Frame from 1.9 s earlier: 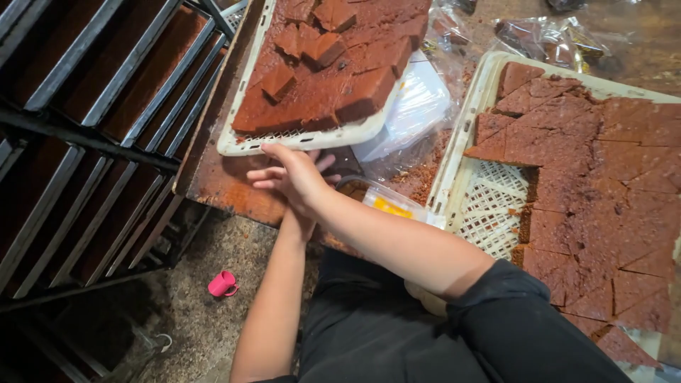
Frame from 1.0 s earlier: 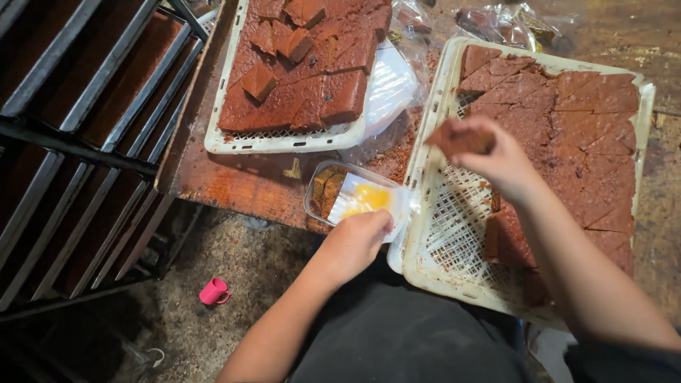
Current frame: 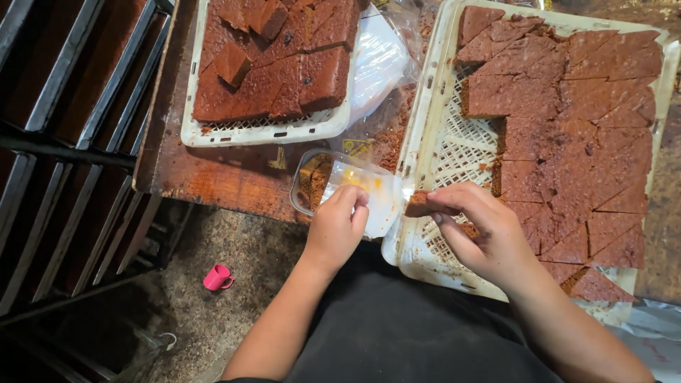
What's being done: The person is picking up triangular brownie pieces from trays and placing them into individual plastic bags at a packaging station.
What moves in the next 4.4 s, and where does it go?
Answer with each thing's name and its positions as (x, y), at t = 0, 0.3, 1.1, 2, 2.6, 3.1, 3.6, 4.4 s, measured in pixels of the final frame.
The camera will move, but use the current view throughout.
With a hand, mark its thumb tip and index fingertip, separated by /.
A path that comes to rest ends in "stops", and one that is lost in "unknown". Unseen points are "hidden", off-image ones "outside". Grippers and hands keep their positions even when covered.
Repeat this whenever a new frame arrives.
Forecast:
triangular brownie piece: (468, 230) (468, 230) (468, 230) (393, 211) hidden hidden hidden hidden
triangular brownie piece: hidden hidden hidden hidden (425, 203) (405, 217) hidden hidden
left hand: (359, 202)/(364, 204) (363, 200)/(361, 202) (369, 233)/(372, 227) (370, 215)/(403, 176) (361, 194)/(358, 201) (384, 214)/(403, 185) (379, 225)/(364, 230) (395, 219)/(423, 180)
right hand: (436, 213)/(427, 204) (434, 205)/(425, 197) (491, 189)/(517, 142) (426, 225)/(402, 220) (445, 228)/(429, 207) (414, 225)/(395, 204) (439, 137)/(452, 102) (432, 222)/(433, 218)

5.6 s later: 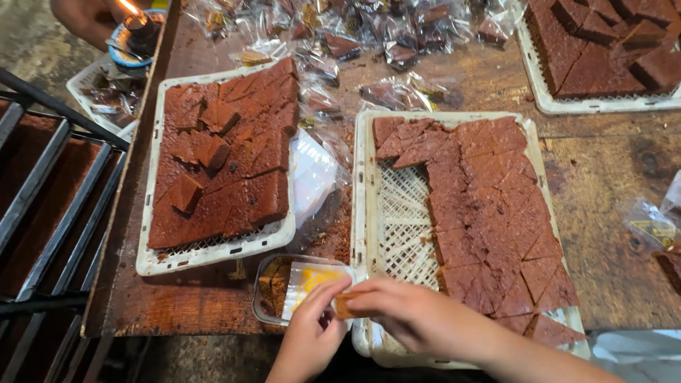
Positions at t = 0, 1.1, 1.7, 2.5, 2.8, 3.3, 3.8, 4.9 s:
triangular brownie piece: hidden (380, 198) (372, 298) hidden hidden hidden hidden hidden
triangular brownie piece: hidden hidden (373, 264) (392, 267) (367, 303) hidden hidden hidden
triangular brownie piece: hidden hidden (418, 261) (418, 261) (418, 261) (418, 261) (401, 270) hidden
triangular brownie piece: hidden hidden (412, 187) (412, 187) (412, 187) (412, 187) (412, 187) (358, 285)
clear plastic bag with yellow logo: hidden hidden hidden (322, 291) (339, 297) (456, 207) hidden hidden
left hand: (338, 316)/(351, 281) (339, 308)/(345, 314) (340, 316)/(359, 274) (332, 313)/(333, 304) (349, 313)/(352, 275) (342, 322)/(344, 303) (338, 316)/(343, 305) (331, 316)/(351, 277)
right hand: (375, 314)/(345, 306) (381, 210)/(357, 179) (405, 307)/(392, 302) (384, 293)/(384, 238) (390, 323)/(374, 293) (475, 251)/(494, 202) (412, 283)/(395, 265) (392, 289)/(373, 289)

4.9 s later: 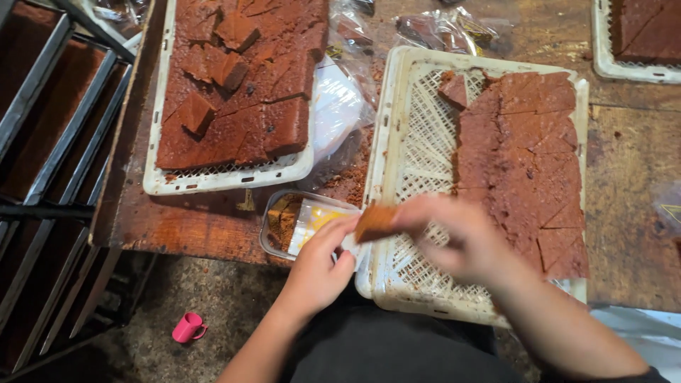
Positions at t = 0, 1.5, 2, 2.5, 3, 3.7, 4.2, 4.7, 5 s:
triangular brownie piece: (454, 89) (454, 89) (454, 89) (454, 89) (454, 89) (454, 89) (502, 154) (507, 186) (487, 224)
left hand: (339, 254)/(364, 219) (343, 261)/(358, 250) (363, 278)/(380, 261) unknown
right hand: (411, 232)/(393, 228) (497, 82)/(498, 85) (520, 118)/(515, 114) (518, 141)/(495, 124) (524, 154)/(507, 135) (520, 142)/(514, 125) (486, 164)/(515, 145) (517, 198)/(498, 173) (508, 244)/(477, 203)

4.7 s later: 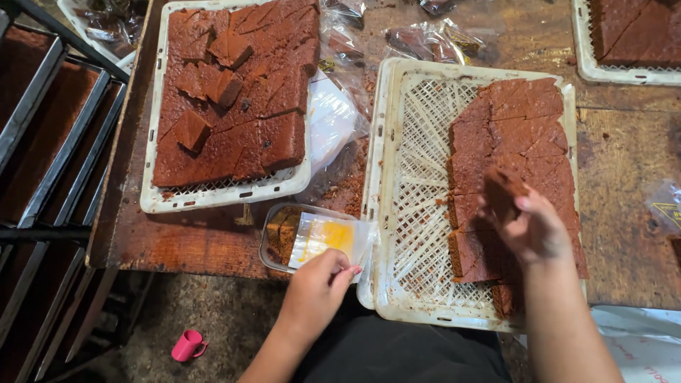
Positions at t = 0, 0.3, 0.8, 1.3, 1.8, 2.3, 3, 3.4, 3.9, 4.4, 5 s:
triangular brownie piece: (503, 191) (487, 231) (484, 253) (461, 258) (445, 274) (443, 258) (458, 248) (486, 244) (586, 318) (422, 277) (408, 240)
clear plastic bag with yellow logo: (332, 240) (332, 242) (333, 241) (350, 237) (397, 252) (408, 277) (423, 288) (412, 317) (406, 295) (406, 284) (417, 254)
left hand: (348, 273)/(349, 275) (357, 258)/(353, 258) (374, 246)/(376, 240) (379, 254)/(382, 243) (425, 279)/(420, 264) (418, 272)/(410, 271) (419, 285)/(416, 283) (408, 294)/(418, 301) (397, 288)/(423, 265) (400, 284)/(418, 245) (461, 311)/(479, 291)
right hand: (514, 203)/(494, 178) (509, 250)/(476, 210) (516, 269)/(454, 240) (484, 274)/(437, 242) (466, 276)/(420, 268) (447, 269)/(448, 235) (451, 261)/(468, 225) (474, 253)/(503, 225) (594, 328)/(613, 331) (420, 299)/(421, 271) (428, 266)/(423, 230)

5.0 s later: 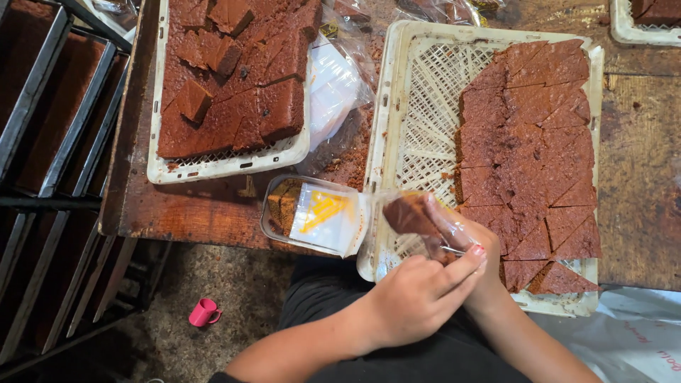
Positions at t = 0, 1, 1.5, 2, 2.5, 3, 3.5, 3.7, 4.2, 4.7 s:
triangular brownie piece: hidden (477, 224) (477, 224) (477, 224) (470, 229) (402, 258) hidden hidden hidden hidden
triangular brownie piece: hidden hidden hidden hidden (478, 251) (461, 252) (443, 253) (448, 257) (423, 249) (459, 54)
clear plastic bag with yellow logo: (417, 229) (426, 251) (422, 275) hidden hidden hidden hidden hidden hidden hidden
clear plastic bag with yellow logo: hidden hidden hidden hidden hidden hidden (334, 214) (334, 211) (408, 244) (461, 61)
left hand: (458, 286)/(478, 266) (419, 251)/(421, 226) (421, 245)/(416, 252) (356, 242)/(345, 235) (348, 240)/(354, 230) (387, 258)/(408, 225) (351, 246)/(350, 246) (343, 243)/(351, 233) (400, 285)/(425, 266) (344, 244)/(351, 237)
right hand: (430, 241)/(426, 205) (425, 260)/(422, 255) (404, 291)/(396, 291) (560, 220)/(573, 171) (490, 250)/(497, 231) (418, 262)/(408, 239) (469, 261)/(441, 206) (447, 271)/(443, 260) (439, 247)/(411, 214) (482, 211)/(477, 182)

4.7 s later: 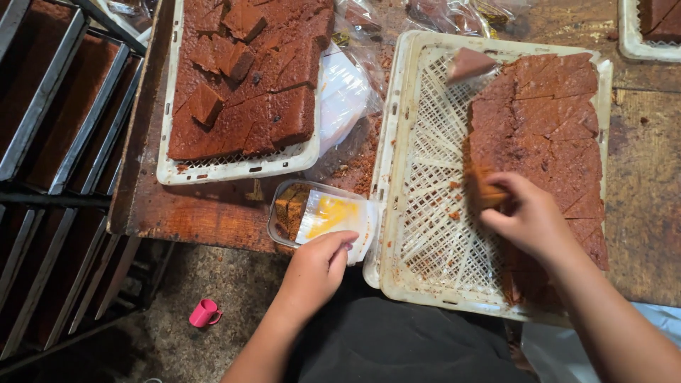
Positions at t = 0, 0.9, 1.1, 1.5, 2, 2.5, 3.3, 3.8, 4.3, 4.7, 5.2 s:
triangular brownie piece: (487, 189) (438, 244) hidden hidden hidden hidden hidden hidden hidden hidden hidden
triangular brownie piece: hidden hidden (454, 229) (433, 240) (462, 98) hidden hidden hidden hidden hidden hidden
triangular brownie piece: hidden hidden hidden hidden hidden (456, 181) (408, 142) (439, 151) (485, 167) (469, 176) (384, 236)
triangular brownie piece: hidden hidden hidden hidden hidden (445, 202) (439, 229) stops
clear plastic bag with yellow logo: (338, 218) (436, 256) hidden hidden hidden hidden hidden hidden hidden hidden hidden
clear plastic bag with yellow logo: hidden hidden (335, 218) (335, 218) (470, 117) hidden hidden hidden hidden hidden hidden
clear plastic bag with yellow logo: hidden hidden hidden hidden hidden (336, 219) (346, 187) (245, 210) (151, 215) (210, 211) (345, 218)
left hand: (347, 248)/(354, 241) (394, 276)/(411, 263) (348, 253)/(350, 250) (352, 250)/(368, 225) (367, 250)/(372, 239) (350, 250)/(358, 243) (356, 236)/(370, 213) (267, 238)/(276, 208) (190, 226)/(185, 196) (247, 234)/(240, 205) (341, 238)/(360, 194)
right hand: (485, 217)/(480, 189) (450, 255)/(430, 213) (477, 216)/(485, 163) (442, 255)/(431, 234) (481, 203)/(452, 173) (479, 187)/(482, 180) (454, 201)/(458, 171) (425, 161)/(429, 146) (483, 174)/(484, 159) (473, 179)/(474, 164) (419, 245)/(396, 233)

